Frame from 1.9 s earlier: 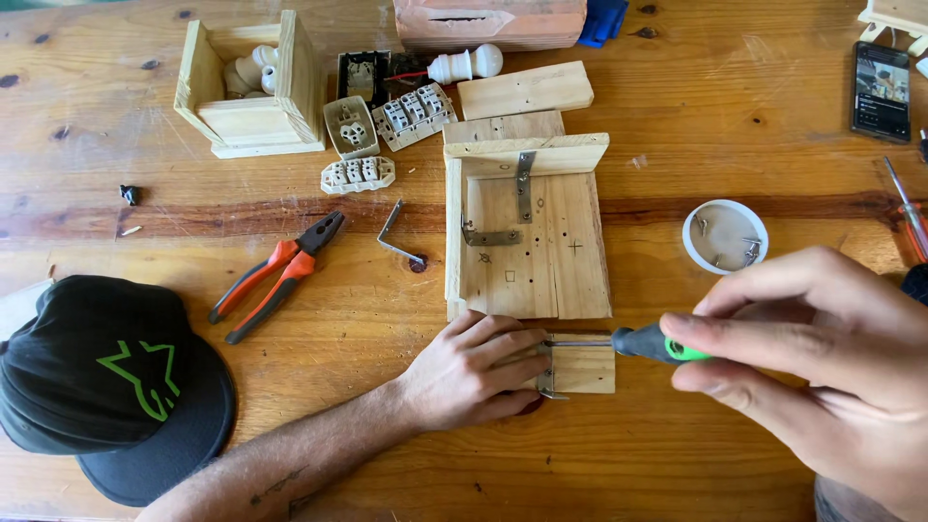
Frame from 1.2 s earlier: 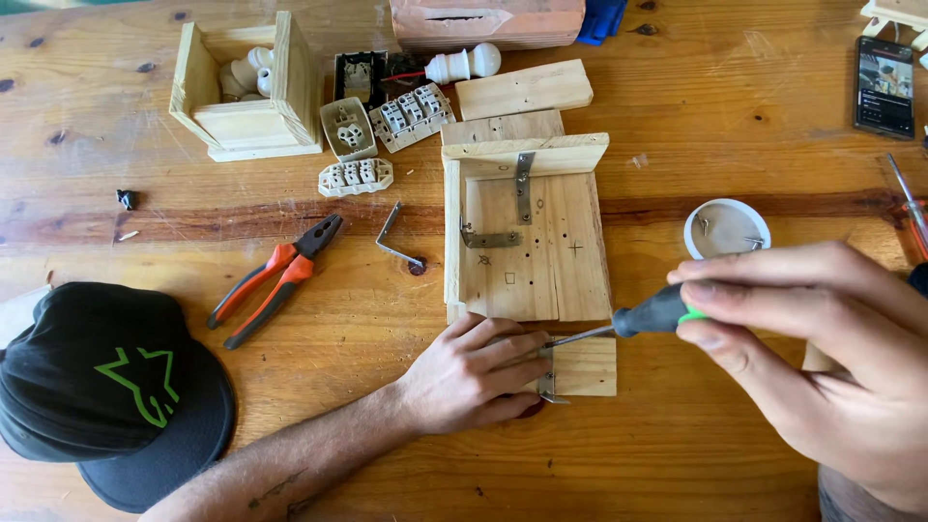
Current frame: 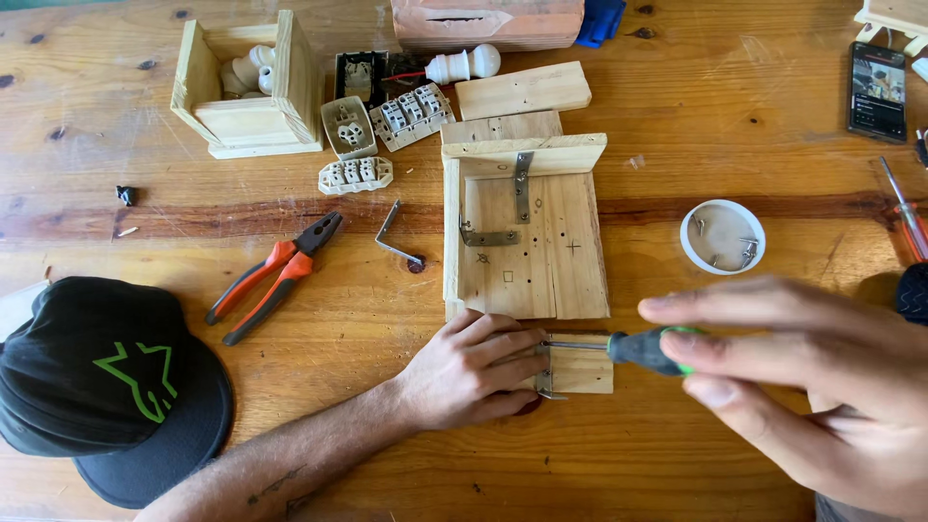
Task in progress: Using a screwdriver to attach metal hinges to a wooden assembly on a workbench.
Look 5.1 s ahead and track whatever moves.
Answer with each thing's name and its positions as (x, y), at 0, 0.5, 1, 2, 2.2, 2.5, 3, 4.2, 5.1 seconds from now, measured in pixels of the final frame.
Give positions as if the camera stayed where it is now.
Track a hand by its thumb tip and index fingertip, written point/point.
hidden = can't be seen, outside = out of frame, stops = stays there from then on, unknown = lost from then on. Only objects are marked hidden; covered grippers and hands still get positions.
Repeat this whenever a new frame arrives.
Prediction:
green and black screwdriver: (632, 348) (624, 371) (618, 360) (624, 350) (630, 334) (634, 325) (613, 342) (686, 355) (693, 360)
right hand: (709, 383)/(672, 342) (682, 426)/(663, 370) (626, 401)/(653, 352) (655, 377)/(679, 359) (674, 356)/(689, 321) (666, 329)/(705, 301) (634, 360)/(642, 329) (546, 348)/(557, 342) (548, 343)/(562, 341)

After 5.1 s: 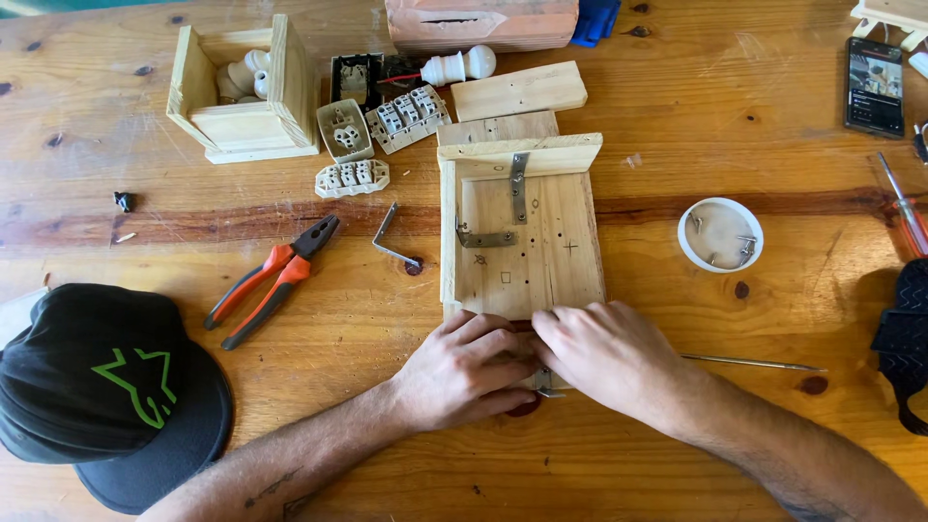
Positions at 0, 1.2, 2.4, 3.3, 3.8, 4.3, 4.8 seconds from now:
green and black screwdriver: (690, 358) (733, 228) (733, 358) (630, 359) (623, 364) (645, 384) (589, 392)
small wooden block marked X: (542, 373) (569, 436) (559, 366) stops
metal L-bracket: (544, 380) (578, 420) (554, 363) stops
left hand: (538, 395)/(530, 369) (529, 441)/(556, 404) (537, 402)/(552, 380) stops
right hand: (545, 342)/(560, 340) (678, 238)/(698, 227) (654, 357)/(690, 378) (808, 403)/(733, 406) (839, 443)/(730, 426) (647, 401)/(635, 394) (571, 412)/(619, 388)

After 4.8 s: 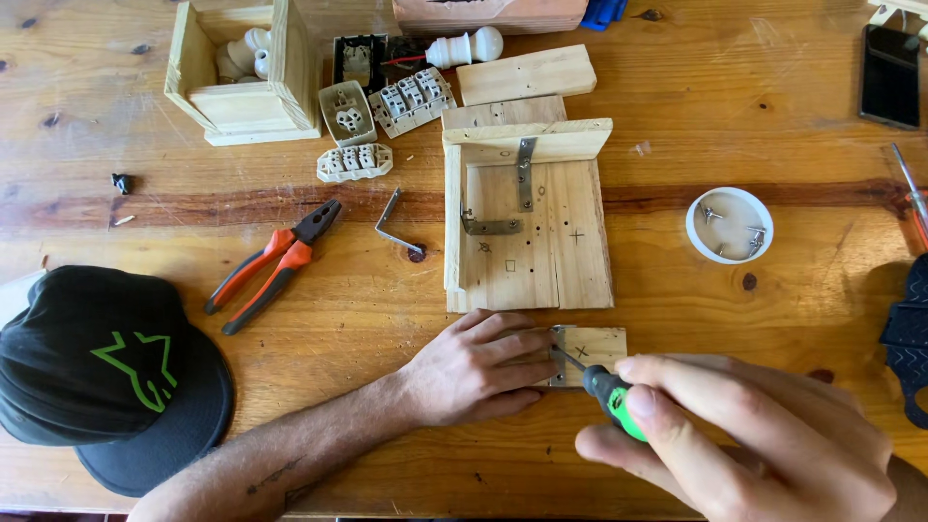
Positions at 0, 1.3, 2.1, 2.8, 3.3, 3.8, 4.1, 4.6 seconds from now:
green and black screwdriver: (602, 386) (605, 406) (617, 408) (604, 409) (610, 388) (608, 409) (617, 387) (582, 383)
right hand: (582, 406)/(635, 382) (609, 468)/(619, 427) (652, 466)/(643, 398) (602, 473)/(613, 445) (639, 420)/(645, 388) (606, 477)/(613, 435) (618, 440)/(627, 407) (670, 490)/(615, 430)

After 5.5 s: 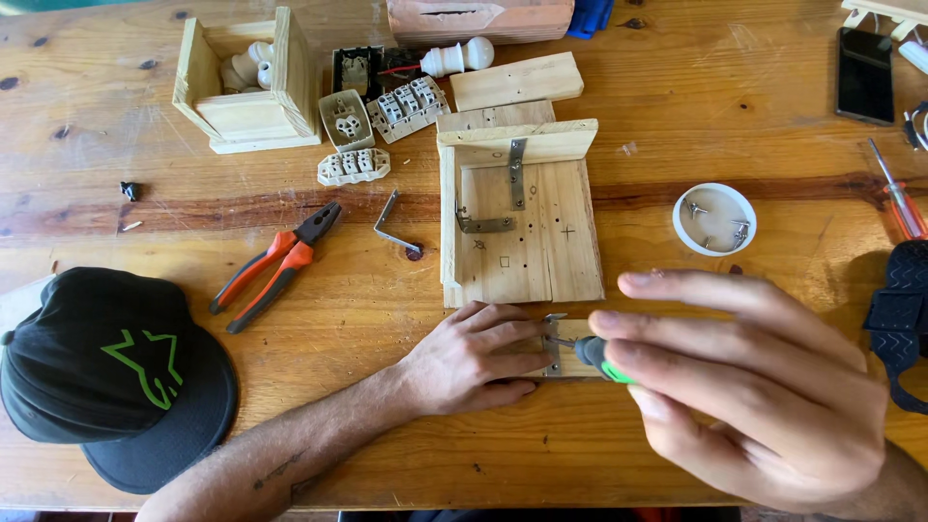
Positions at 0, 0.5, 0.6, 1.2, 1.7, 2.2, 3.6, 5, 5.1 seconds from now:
green and black screwdriver: (592, 352) (587, 344) (601, 344) (597, 343) (592, 343) hidden (747, 192) (736, 234) (726, 242)
metal L-bracket: (552, 342) (552, 342) (552, 342) (552, 343) (552, 344) (553, 343) (554, 339) (377, 232) (377, 232)
left hand: (535, 386)/(552, 357) (535, 386)/(552, 357) (536, 385)/(551, 358) (536, 386)/(551, 357) (536, 386)/(553, 357) (536, 386)/(553, 358) (536, 382)/(559, 336) (369, 237)/(367, 242) (372, 234)/(366, 235)
right hand: (634, 379)/(619, 351) (591, 382)/(607, 343) (630, 358)/(610, 312) (601, 366)/(628, 328) (637, 363)/(601, 350) (631, 428)/(607, 394) (717, 208)/(713, 205) (674, 224)/(682, 217) (662, 236)/(671, 225)

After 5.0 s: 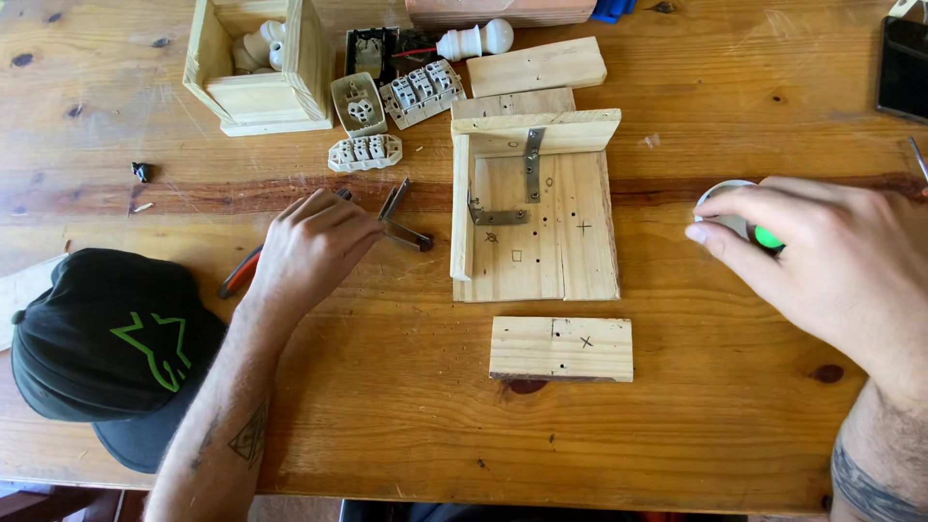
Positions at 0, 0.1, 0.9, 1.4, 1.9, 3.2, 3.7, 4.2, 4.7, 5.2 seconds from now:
green and black screwdriver: (766, 236) (754, 244) (720, 325) (738, 106) (740, 98) (784, 289) (668, 271) (576, 260) (571, 252) (609, 240)
small wooden block marked X: (561, 348) (561, 348) (571, 355) (717, 118) (697, 131) stops
metal L-bracket: (387, 220) (388, 221) (392, 195) hidden hidden (381, 209) stops
wooden panel assembly with brackets: (534, 209) (534, 209) (534, 209) (534, 209) (538, 210) (556, 343) stops
left hand: (379, 226)/(378, 231) (382, 223)/(376, 223) (421, 238)/(420, 221) (476, 178)/(460, 156) (483, 214)/(476, 143) (529, 260)/(543, 245) (515, 343)/(524, 331) (511, 354)/(531, 336) (510, 349)/(531, 326) (509, 343)/(529, 325)
right hand: (699, 223)/(708, 216) (685, 235)/(696, 224) (575, 384)/(566, 318) (723, 157)/(760, 110) (600, 95)/(607, 82) (614, 299)/(617, 259) (784, 310)/(824, 335) (663, 237)/(671, 289) (645, 206)/(649, 251) (622, 249)/(646, 182)

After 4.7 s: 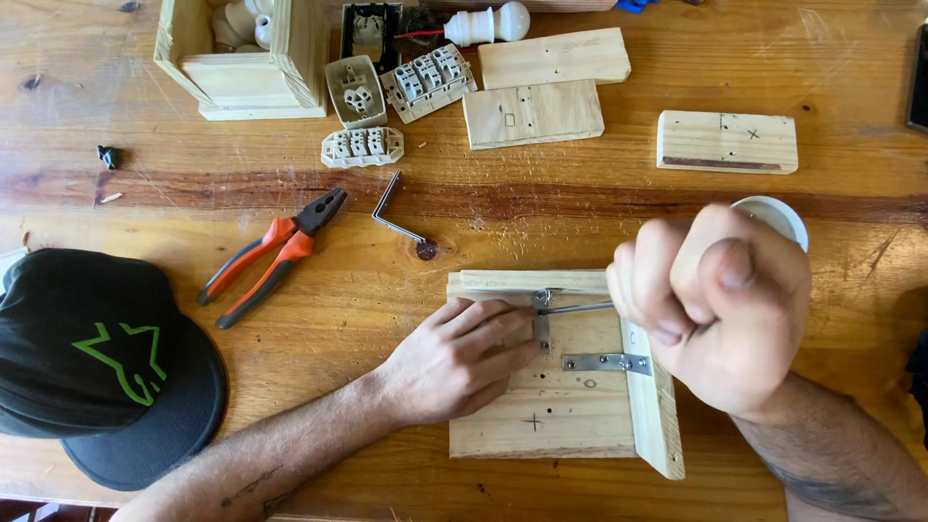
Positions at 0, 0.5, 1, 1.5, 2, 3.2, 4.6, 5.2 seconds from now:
green and black screwdriver: (609, 304) (648, 286) (657, 279) (645, 288) (646, 274) (658, 286) (643, 294) (650, 286)
right hand: (711, 268)/(699, 308) (663, 298)/(696, 222) (649, 295)/(719, 236) (681, 294)/(689, 227) (695, 287)/(722, 244) (717, 278)/(712, 222) (689, 290)/(696, 259) (711, 285)/(695, 238)

